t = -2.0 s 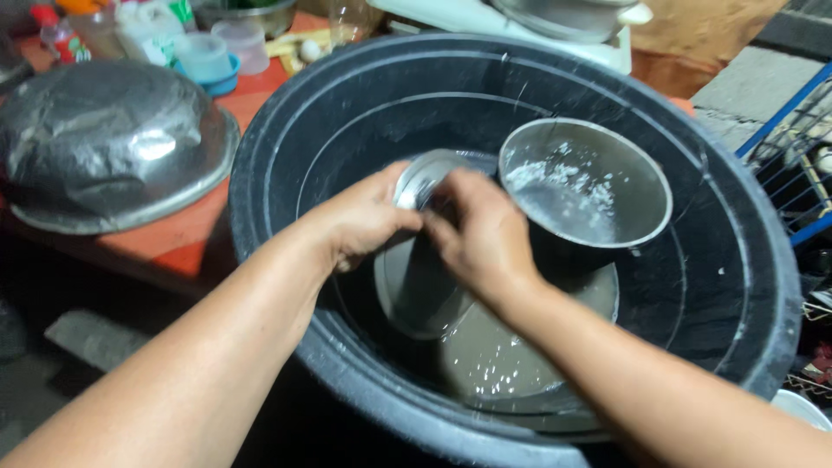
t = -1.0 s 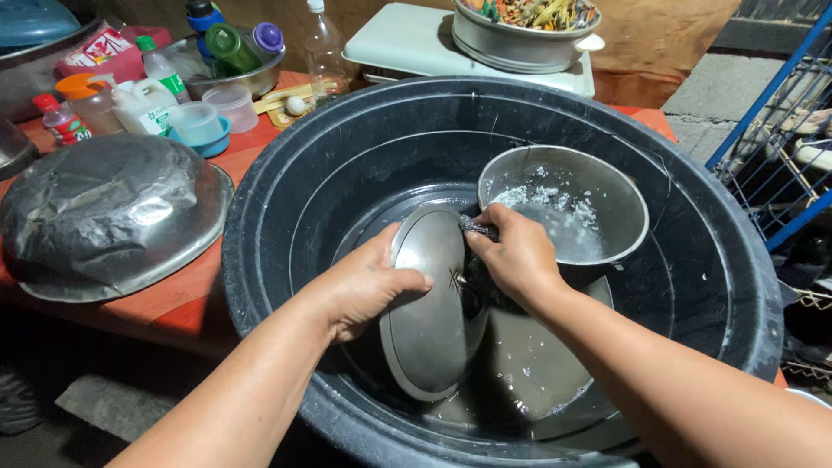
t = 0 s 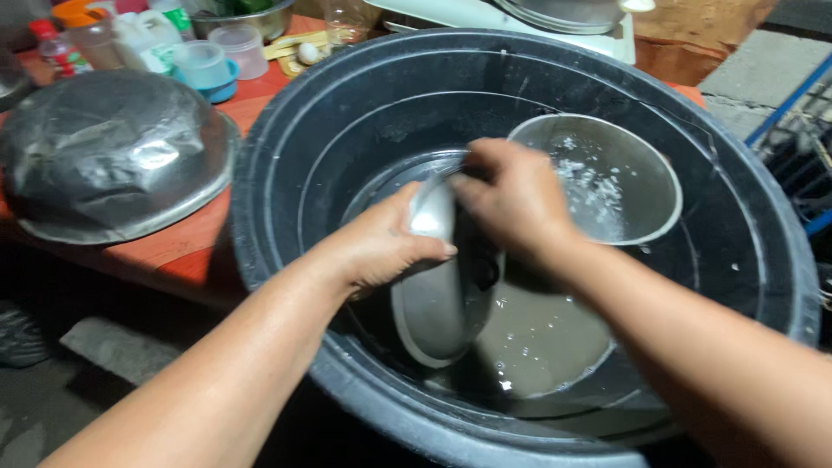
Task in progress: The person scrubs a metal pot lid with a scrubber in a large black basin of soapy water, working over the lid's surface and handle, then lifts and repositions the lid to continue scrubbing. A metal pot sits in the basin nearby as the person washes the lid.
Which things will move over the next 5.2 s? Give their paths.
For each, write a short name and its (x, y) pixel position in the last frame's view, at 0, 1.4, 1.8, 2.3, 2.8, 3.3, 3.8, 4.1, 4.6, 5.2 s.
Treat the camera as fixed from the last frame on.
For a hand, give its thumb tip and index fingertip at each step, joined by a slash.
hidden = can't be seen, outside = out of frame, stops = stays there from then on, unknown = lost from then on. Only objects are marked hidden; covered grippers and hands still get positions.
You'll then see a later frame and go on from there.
round metal pot lid: (446, 269) (422, 294) (420, 291) (424, 289) (418, 249) (421, 252) (425, 265) (427, 277) (436, 281) (428, 281)
steel wool scrubber: (458, 175) (417, 254) (411, 261) (411, 241) (447, 246) (455, 244) (513, 271) (501, 267) (432, 244) (461, 281)
left hand: (450, 252)/(454, 196) (396, 200)/(412, 215) (399, 200)/(413, 215) (402, 198)/(415, 213) (380, 185)/(397, 189) (391, 191)/(375, 184) (405, 195)/(404, 191) (406, 250)/(399, 221) (404, 293)/(383, 252) (399, 296)/(387, 228)
right hand: (452, 184)/(462, 169) (424, 256)/(431, 242) (422, 262)/(427, 247) (419, 246)/(423, 229) (435, 254)/(444, 236) (443, 259)/(457, 251) (507, 278)/(509, 279) (497, 275)/(501, 265) (440, 250)/(443, 242) (463, 284)/(463, 273)

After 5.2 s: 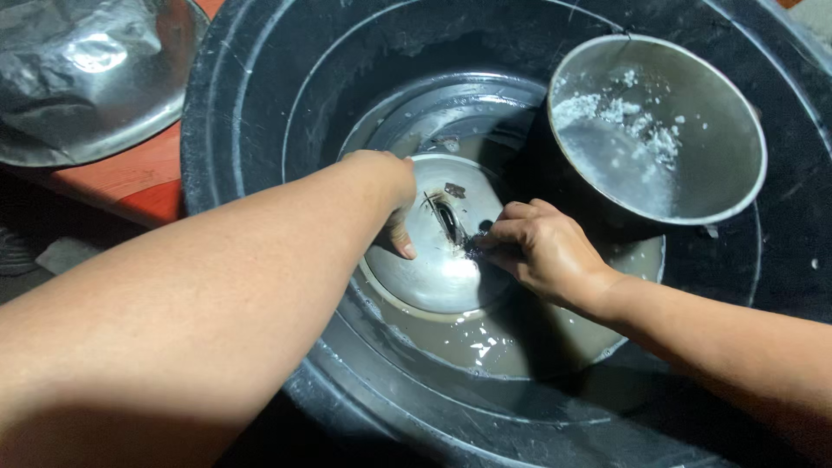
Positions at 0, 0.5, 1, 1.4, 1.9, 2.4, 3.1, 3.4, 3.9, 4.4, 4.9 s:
round metal pot lid: (439, 234) (442, 229) (441, 233) (441, 229) (440, 228) (447, 230) (450, 232) (450, 234) (450, 237) (455, 241) (461, 243)
steel wool scrubber: (481, 243) (478, 209) (478, 223) (484, 234) (477, 222) (470, 202) (439, 198) (459, 195) (474, 203) (427, 202) (443, 216)
left hand: (405, 250)/(397, 164) (403, 259)/(401, 157) (407, 262)/(407, 158) (408, 260)/(405, 160) (407, 259)/(406, 155) (407, 260)/(417, 153) (412, 262)/(424, 155) (413, 262)/(430, 154) (413, 264)/(433, 158) (439, 162)/(457, 127) (438, 212)/(434, 193)
right hand: (483, 246)/(484, 233) (482, 229)/(476, 217) (484, 243)/(478, 230) (492, 253)/(480, 238) (484, 230)/(483, 219) (473, 209)/(460, 196) (452, 197)/(441, 186) (464, 204)/(455, 191) (484, 220)/(473, 205) (469, 201)/(472, 161) (488, 270)/(480, 221)

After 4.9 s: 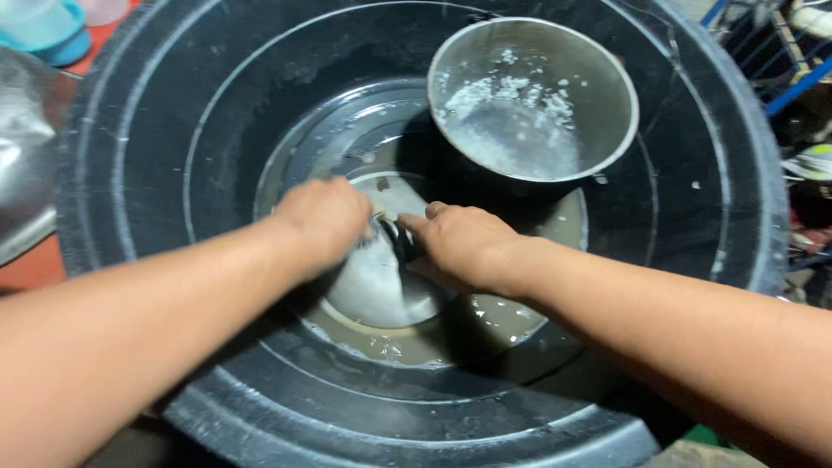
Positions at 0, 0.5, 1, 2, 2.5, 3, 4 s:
steel wool scrubber: (364, 229) (355, 203) (363, 190) (365, 204) (361, 199) (365, 236) (362, 244)
left hand: (361, 226)/(354, 209) (346, 207)/(357, 193) (354, 208)/(354, 194) (363, 215)/(369, 198) (348, 211)/(360, 199) (347, 224)/(364, 213) (353, 247)/(358, 217)
right hand: (421, 267)/(403, 224) (415, 303)/(392, 234) (419, 303)/(392, 234) (423, 304)/(393, 235) (421, 304)/(391, 235) (427, 265)/(394, 233) (394, 253)/(405, 240)

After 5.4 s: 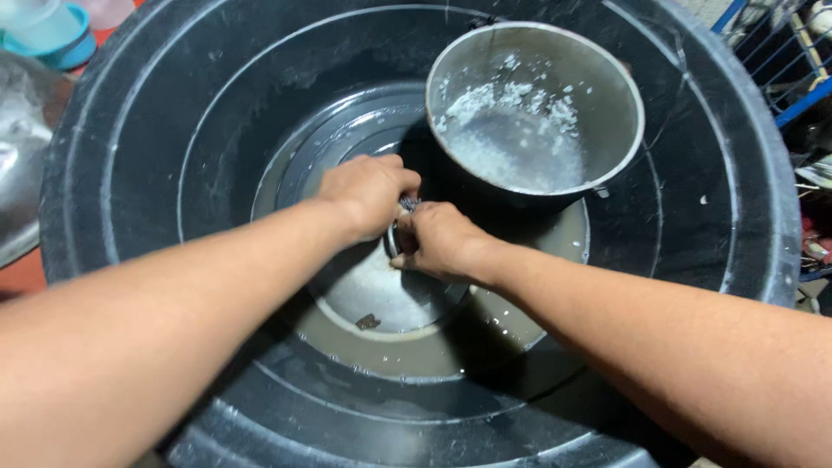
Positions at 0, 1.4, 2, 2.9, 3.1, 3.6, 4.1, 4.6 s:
steel wool scrubber: (407, 204) (401, 197) (377, 170) (365, 230) (381, 252) (383, 257) (365, 246) (396, 282)
left hand: (386, 205)/(397, 191) (391, 203)/(396, 179) (388, 188)/(387, 162) (361, 247)/(364, 220) (362, 246)/(375, 229) (374, 269)/(379, 242) (377, 261)/(377, 234) (384, 292)/(390, 268)
right hand: (393, 268)/(410, 252) (392, 267)/(407, 247) (398, 264)/(407, 244) (422, 264)/(421, 270) (416, 266)/(424, 269) (417, 263)/(428, 265) (417, 260)/(428, 259) (418, 257)/(428, 257)

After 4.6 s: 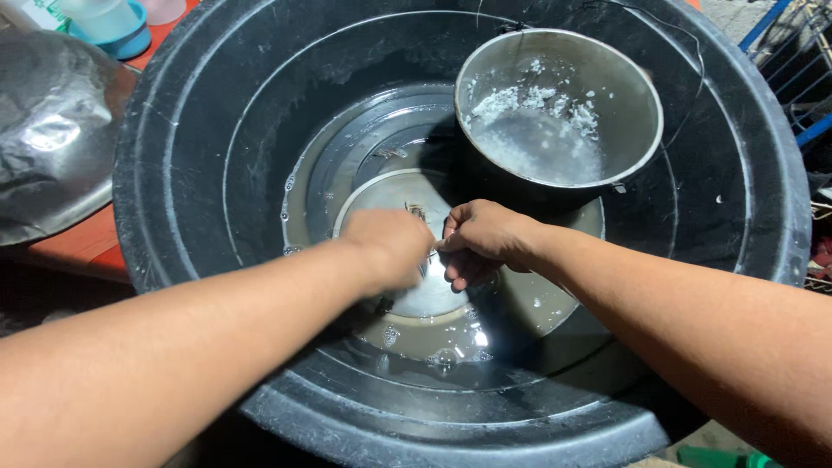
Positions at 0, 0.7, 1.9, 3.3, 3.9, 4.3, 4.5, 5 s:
round metal pot lid: (411, 244) (412, 247) (399, 238) (449, 308) (411, 261) (412, 268) (400, 249) (411, 247)
steel wool scrubber: (419, 264) (407, 237) (389, 172) (481, 160) (477, 152) (414, 144) (387, 141) (379, 157)
left hand: (407, 272)/(412, 252) (396, 257)/(399, 233) (403, 160)/(399, 158) (502, 185)/(473, 155) (470, 154)/(460, 148) (509, 180)/(495, 176) (425, 101)/(428, 129) (416, 109)/(422, 131)
right hand: (438, 243)/(448, 244) (437, 243)/(446, 244) (462, 204)/(443, 212) (437, 275)/(429, 241) (414, 267)/(417, 237) (425, 259)/(420, 217) (404, 266)/(404, 240) (415, 260)/(416, 242)

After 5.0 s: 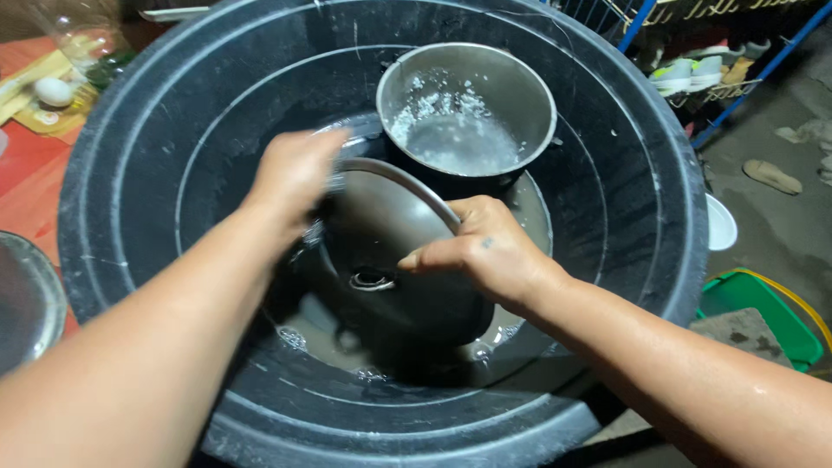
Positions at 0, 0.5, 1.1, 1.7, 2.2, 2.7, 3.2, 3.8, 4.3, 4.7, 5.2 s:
round metal pot lid: (406, 254) (400, 254) (395, 249) (450, 232) (575, 210) (488, 210) (445, 217) (466, 240) (455, 230) (454, 234) (453, 240)
steel wool scrubber: (328, 189) (353, 166) (302, 218) (318, 157) (333, 142) (352, 123) (426, 129) (430, 140) (433, 148) (435, 154) hidden
left hand: (348, 133)/(359, 152) (382, 119)/(379, 151) (330, 133)/(332, 152) (299, 102)/(327, 125) (439, 327)/(472, 297) (351, 94)/(370, 82) (447, 45)/(440, 74) (502, 63)/(494, 74) (483, 62)/(486, 85) (457, 76)/(453, 102) (523, 93)/(522, 103)
right hand: (416, 263)/(406, 248) (411, 269)/(402, 247) (410, 260)/(404, 245) (548, 236)/(519, 232) (702, 187)/(673, 189) (580, 187)/(555, 158) (513, 195)/(478, 160) (520, 194)/(488, 163) (527, 202)/(498, 160) (526, 209)/(497, 174) (528, 207)/(503, 166)

